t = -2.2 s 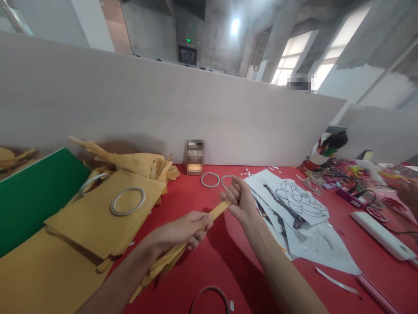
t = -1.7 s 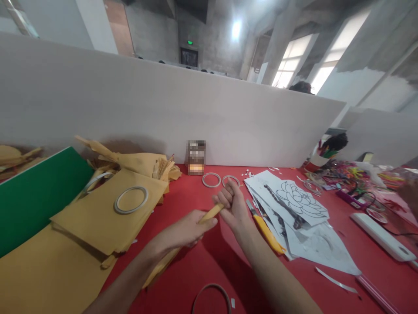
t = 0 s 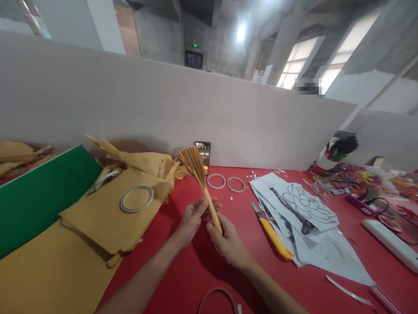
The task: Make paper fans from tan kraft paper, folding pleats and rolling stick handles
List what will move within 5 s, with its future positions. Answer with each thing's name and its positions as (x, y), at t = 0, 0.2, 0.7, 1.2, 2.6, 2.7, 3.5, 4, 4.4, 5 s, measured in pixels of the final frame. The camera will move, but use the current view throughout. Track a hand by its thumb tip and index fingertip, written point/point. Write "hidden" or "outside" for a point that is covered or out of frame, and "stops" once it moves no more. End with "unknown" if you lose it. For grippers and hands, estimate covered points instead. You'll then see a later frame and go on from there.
tan pleated paper fan with rolled handle: (205, 190) (206, 191) (211, 217) (211, 212) (213, 215) (216, 215) (213, 228) (210, 228) (211, 227) (213, 226)
thin tape ring: (217, 305) (217, 305) (217, 305) (217, 305) (228, 311) (240, 311) outside outside stops
left hand: (209, 201)/(215, 202) (211, 202)/(216, 205) (215, 207)/(216, 219) (220, 207)/(217, 215) (203, 196)/(197, 195) (203, 196)/(197, 194) (200, 208)/(207, 199) (205, 211)/(203, 212) (205, 212)/(205, 213) (206, 213)/(206, 216)
right hand: (207, 223)/(205, 222) (206, 225)/(206, 228) (230, 201)/(227, 203) (234, 200)/(235, 206) (230, 200)/(230, 206) (233, 198)/(233, 206) (226, 210)/(219, 200) (218, 213)/(218, 214) stops

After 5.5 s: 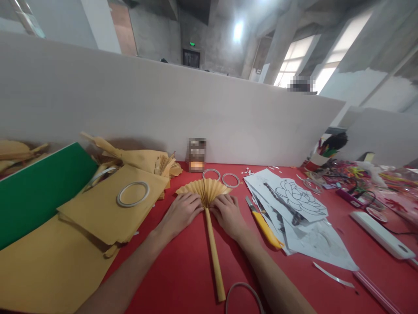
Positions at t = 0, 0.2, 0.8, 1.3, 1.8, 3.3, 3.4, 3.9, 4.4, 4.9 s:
right hand: (213, 207)/(212, 210) (213, 207)/(212, 210) (212, 207)/(214, 209) (212, 206)/(214, 205) (211, 208)/(211, 200) (216, 203)/(214, 202) (216, 203)/(214, 201) (206, 174)/(203, 168) (200, 168)/(200, 154) (194, 158)/(200, 140)

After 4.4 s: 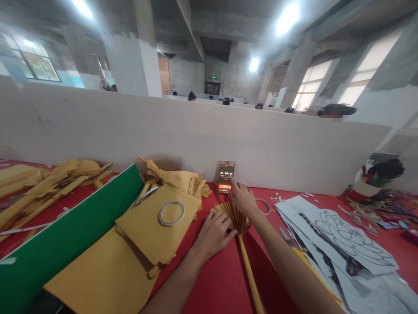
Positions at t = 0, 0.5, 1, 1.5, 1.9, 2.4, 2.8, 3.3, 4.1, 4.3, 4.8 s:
tan pleated paper fan with rolled handle: (242, 243) (242, 244) (242, 244) (244, 246) (245, 255) (246, 260) (232, 268) (225, 258) stops
left hand: (236, 231)/(231, 229) (236, 231)/(231, 229) (235, 231)/(231, 230) (232, 225)/(231, 224) (224, 231)/(230, 227) (230, 235)/(234, 230) (238, 251)/(241, 243) (235, 250)/(240, 243) (231, 248)/(235, 228) (234, 246)/(238, 230) (220, 238)/(231, 233)
right hand: (230, 190)/(230, 176) (224, 179)/(230, 163) (225, 179)/(232, 163) (245, 205)/(246, 203) (255, 244)/(249, 236) (253, 237)/(249, 234) (253, 239)/(251, 228) (262, 227)/(261, 219) (259, 236)/(257, 222) (247, 249)/(243, 235) (248, 245)/(244, 246)

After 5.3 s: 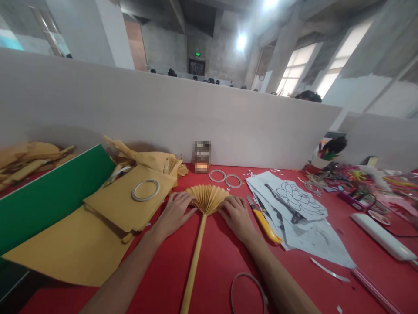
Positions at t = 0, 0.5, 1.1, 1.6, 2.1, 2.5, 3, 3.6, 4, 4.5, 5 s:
tan pleated paper fan with rolled handle: (203, 225) (207, 223) (208, 221) (208, 219) (209, 214) (207, 215) (208, 227) (209, 232) (208, 227) stops
left hand: (196, 208)/(197, 202) (196, 207)/(194, 208) (196, 205)/(193, 208) (194, 205)/(193, 208) (193, 201)/(193, 205) (192, 202)/(193, 204) (195, 208)/(197, 208) (205, 220)/(204, 221) (204, 214)/(202, 217) (205, 215)/(204, 217) (203, 211)/(203, 213)
right hand: (221, 208)/(220, 208) (224, 206)/(223, 206) (226, 204)/(224, 204) (227, 203)/(225, 205) (231, 200)/(227, 202) (230, 202)/(226, 205) (225, 207)/(223, 205) (212, 220)/(214, 220) (213, 215)/(214, 217) stops

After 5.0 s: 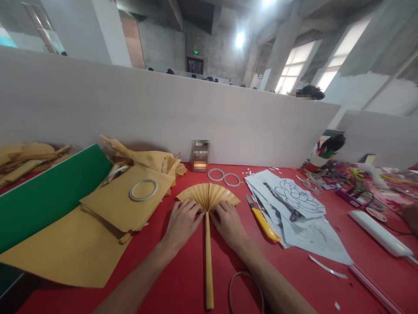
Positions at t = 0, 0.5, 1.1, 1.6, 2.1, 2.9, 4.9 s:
tan pleated paper fan with rolled handle: (208, 223) (207, 224) (207, 222) (207, 222) (200, 218) (201, 220) (199, 225)
left hand: (202, 211)/(202, 213) (201, 211)/(204, 210) (200, 210)/(205, 211) (204, 212)/(204, 212) (206, 214)/(206, 212) (212, 208)/(211, 216) (207, 203)/(209, 218)

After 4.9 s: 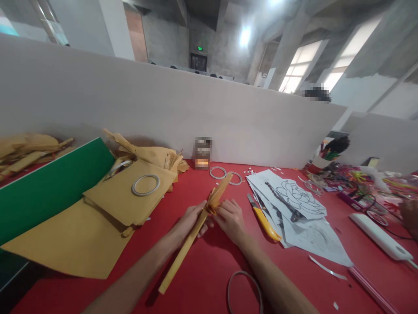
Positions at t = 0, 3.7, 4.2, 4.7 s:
tan pleated paper fan with rolled handle: (201, 222) (202, 215) (199, 190) (154, 219)
right hand: (213, 210)/(210, 212) (217, 208)/(213, 209) (220, 201)/(218, 202) (216, 207)/(212, 208)

